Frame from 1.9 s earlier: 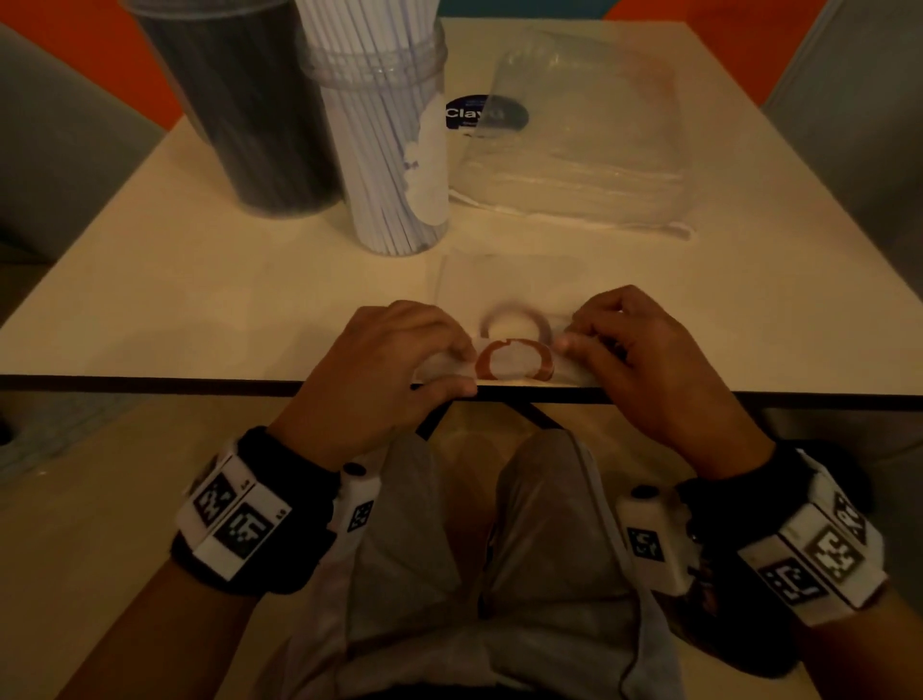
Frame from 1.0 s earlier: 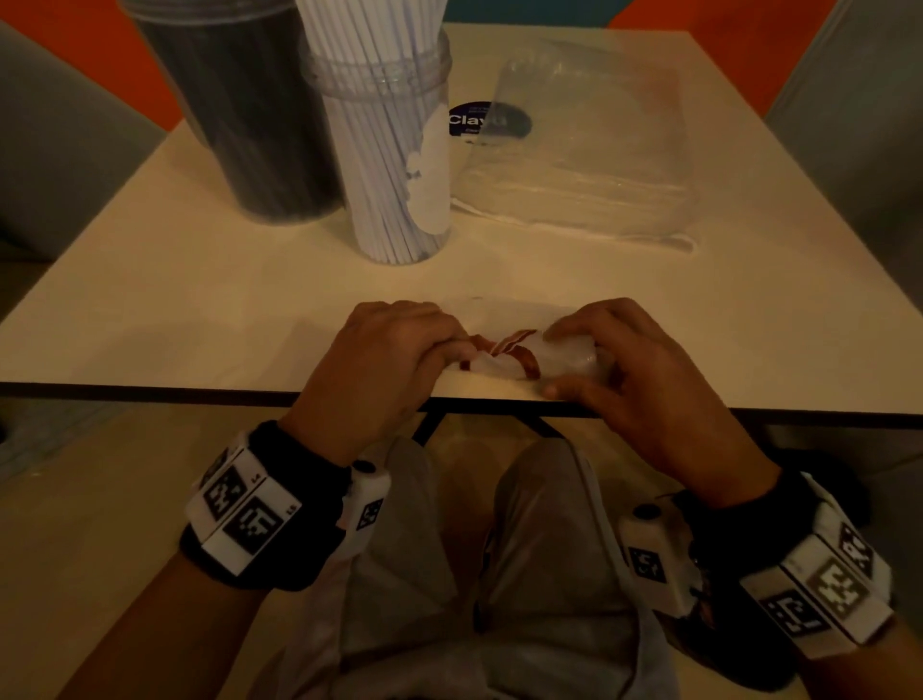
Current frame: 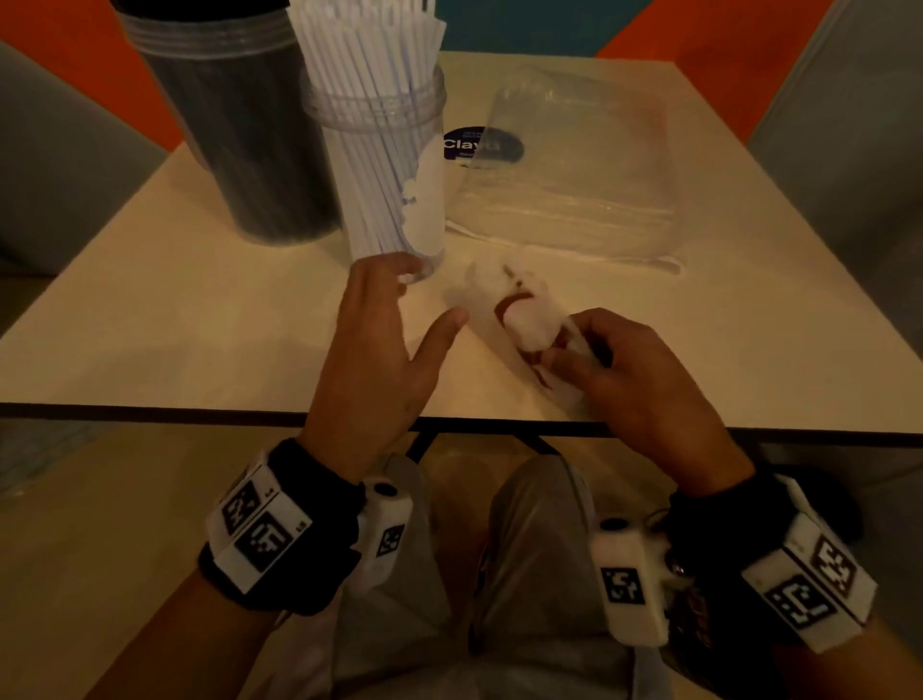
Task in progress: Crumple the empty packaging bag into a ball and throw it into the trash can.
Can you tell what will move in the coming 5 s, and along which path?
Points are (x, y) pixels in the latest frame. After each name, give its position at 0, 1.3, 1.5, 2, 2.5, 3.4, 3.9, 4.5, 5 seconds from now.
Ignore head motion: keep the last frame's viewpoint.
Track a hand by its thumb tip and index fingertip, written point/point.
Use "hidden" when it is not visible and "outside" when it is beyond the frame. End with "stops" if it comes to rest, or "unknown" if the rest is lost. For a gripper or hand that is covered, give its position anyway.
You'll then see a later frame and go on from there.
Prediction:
small plastic bag with red print: (526, 325) (575, 190) (580, 208) (563, 255) (544, 306) (566, 319) (560, 316) (556, 320) hidden
large clear plastic bag: (568, 170) (602, 135) (595, 162) (581, 214) (581, 214) (594, 237) (603, 237) (574, 247) (564, 257)
left hand: (465, 311)/(431, 266) (568, 208)/(573, 177) (564, 208)/(586, 181) (571, 283)/(574, 264) (569, 354)/(579, 280) (577, 294)/(574, 257) (523, 306)/(533, 300) (516, 305)/(529, 307) (517, 334)/(559, 266)
right hand: (540, 346)/(544, 336) (606, 266)/(588, 227) (625, 308)/(601, 282) (594, 349)/(579, 287) (569, 328)/(551, 307) (584, 323)/(569, 299) (565, 363)/(555, 289) (570, 358)/(556, 308) (600, 307)/(569, 299)

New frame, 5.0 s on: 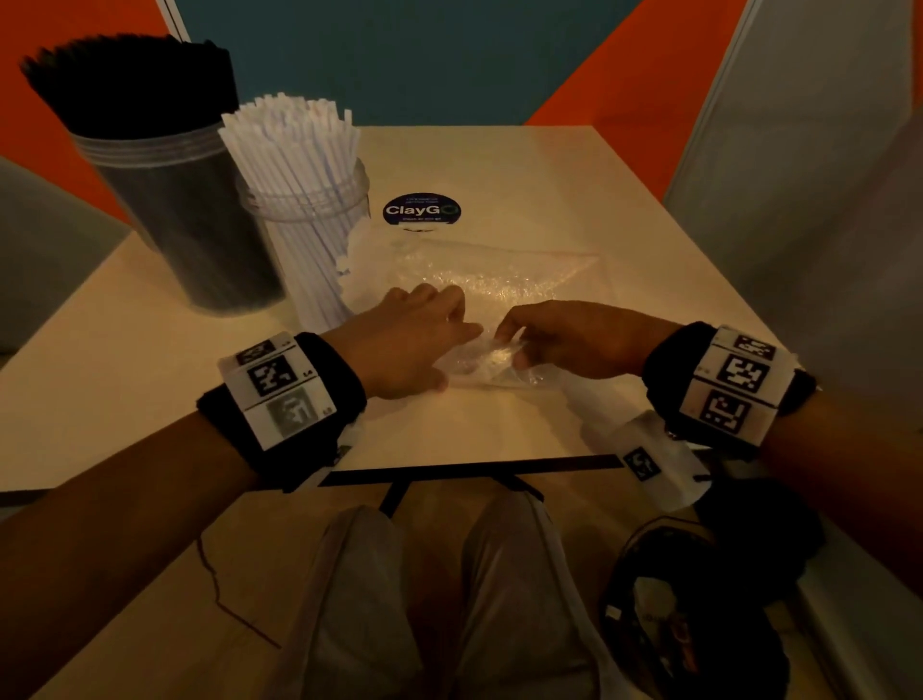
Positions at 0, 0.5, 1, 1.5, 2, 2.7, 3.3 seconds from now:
large clear plastic bag: (490, 312) (490, 320) (492, 335) (496, 356) (487, 346) (487, 344) (528, 255)
left hand: (453, 384)/(487, 320) (453, 352)/(465, 336) (456, 354)/(476, 340) (469, 376)/(486, 329) (452, 340)/(469, 335) (462, 338)/(481, 315) (526, 313)/(486, 251)
right hand: (525, 354)/(498, 349) (513, 367)/(494, 338) (506, 380)/(504, 341) (514, 349)/(499, 316) (488, 352)/(491, 324) (502, 343)/(512, 351) (526, 278)/(517, 246)

